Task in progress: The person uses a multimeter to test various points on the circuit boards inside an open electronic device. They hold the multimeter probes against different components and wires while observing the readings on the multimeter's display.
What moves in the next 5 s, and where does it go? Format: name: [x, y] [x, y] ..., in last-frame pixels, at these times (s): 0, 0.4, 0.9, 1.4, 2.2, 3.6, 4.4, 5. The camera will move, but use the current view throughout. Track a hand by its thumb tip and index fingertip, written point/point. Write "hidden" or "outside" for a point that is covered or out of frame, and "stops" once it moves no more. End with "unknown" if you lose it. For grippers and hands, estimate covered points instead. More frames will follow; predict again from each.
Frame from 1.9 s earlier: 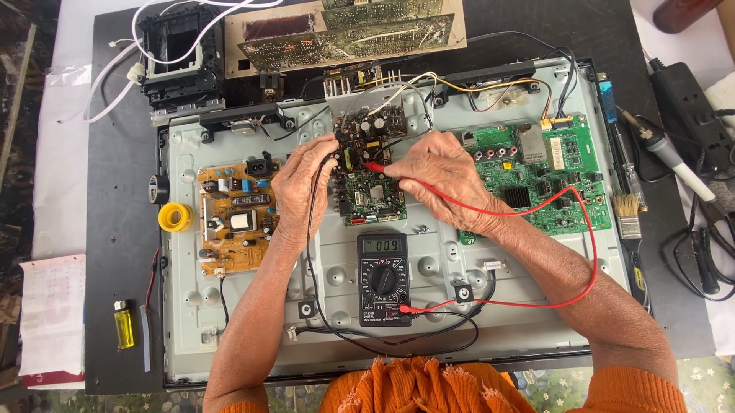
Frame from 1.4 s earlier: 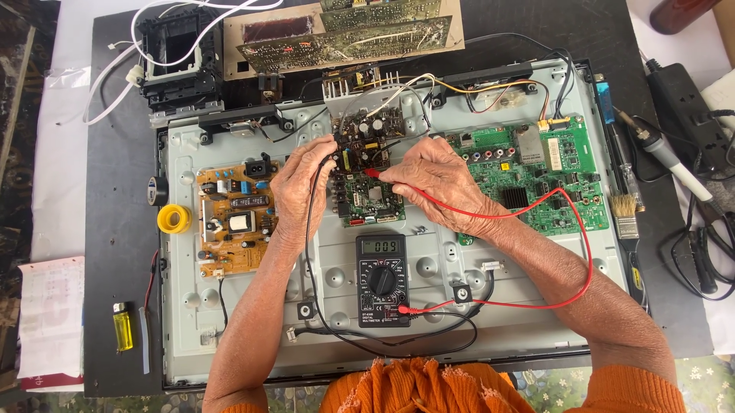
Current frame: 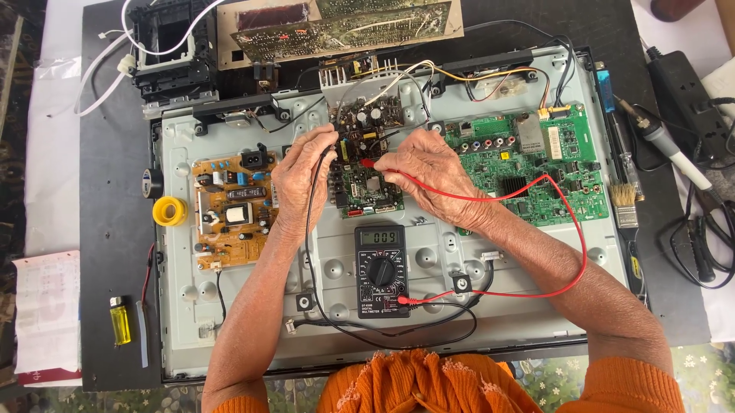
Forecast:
red multimeter probe: [370, 164] [376, 165] [374, 167] [373, 165] [388, 156] [409, 161] stops
black multimeter probe: [330, 149] [330, 149] [330, 151] [327, 147] [325, 147] [342, 163] stops
left hand: [332, 148]/[337, 132] [332, 150]/[337, 133] [333, 150]/[336, 134] [329, 148]/[334, 132] [327, 148]/[332, 131] [342, 164]/[343, 156] stops
right hand: [388, 174]/[378, 165] [393, 171]/[382, 164] [385, 174]/[382, 165] [386, 173]/[380, 167] [403, 158]/[400, 153] [421, 155]/[416, 159] [419, 152]/[417, 155] [407, 160]/[409, 154]

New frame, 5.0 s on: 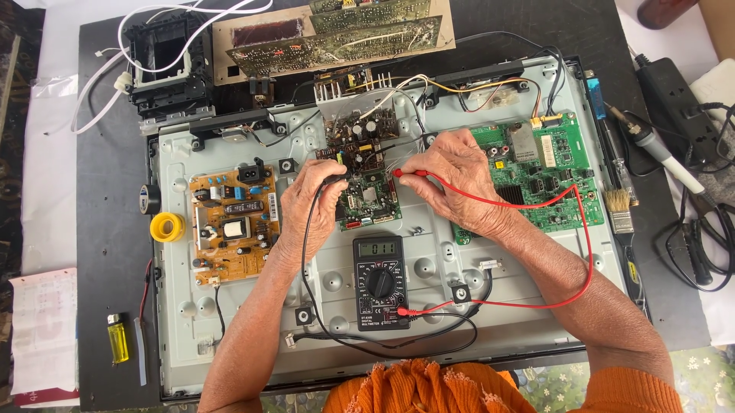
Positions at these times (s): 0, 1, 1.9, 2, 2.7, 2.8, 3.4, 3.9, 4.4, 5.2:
black multimeter probe: [339, 177] [345, 187] [349, 190] [349, 189] [349, 189] [348, 190] [347, 191] [329, 186] [329, 184] [339, 186]
left hand: [341, 176]/[343, 168] [352, 187]/[355, 175] [353, 188]/[359, 175] [353, 188]/[359, 175] [353, 188]/[358, 177] [353, 188]/[358, 177] [354, 188]/[358, 177] [333, 190]/[341, 181] [334, 184]/[340, 175] [347, 183]/[352, 173]

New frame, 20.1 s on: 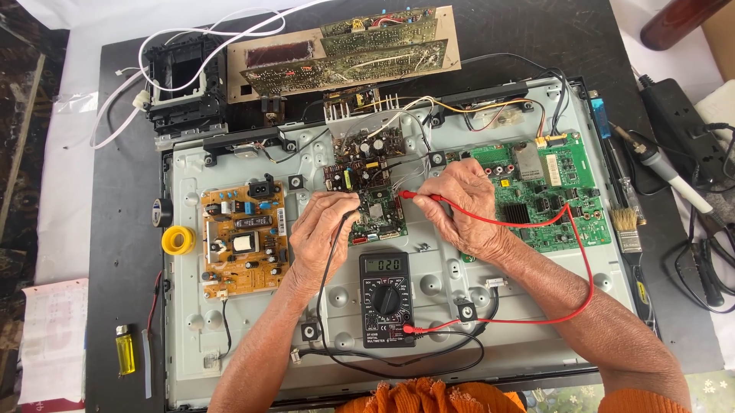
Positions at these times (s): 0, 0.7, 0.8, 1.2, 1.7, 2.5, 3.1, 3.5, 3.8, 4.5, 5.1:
red multimeter probe: [411, 195] [412, 196] [412, 194] [412, 193] [412, 193] [411, 195] [409, 196] [411, 195] [412, 195] [481, 133] [461, 147]
black multimeter probe: [350, 211] [232, 157] [232, 151] [228, 148] [232, 147] [231, 150] [229, 150] [225, 149] [227, 151] [234, 150] [234, 149]
left hand: [357, 210]/[358, 201] [224, 154]/[224, 147] [224, 148]/[225, 141] [226, 146]/[226, 141] [234, 144]/[233, 140] [235, 146]/[233, 142] [238, 146]/[233, 141] [232, 146]/[228, 143] [233, 147]/[229, 144] stops
right hand: [416, 195]/[421, 195] [418, 194]/[421, 192] [418, 195]/[422, 193] [419, 193]/[423, 192] [418, 193]/[423, 193] [418, 194]/[423, 194] [418, 195]/[422, 195] [419, 195]/[422, 194] [419, 196]/[424, 194] [506, 134]/[502, 136] [468, 144]/[472, 145]

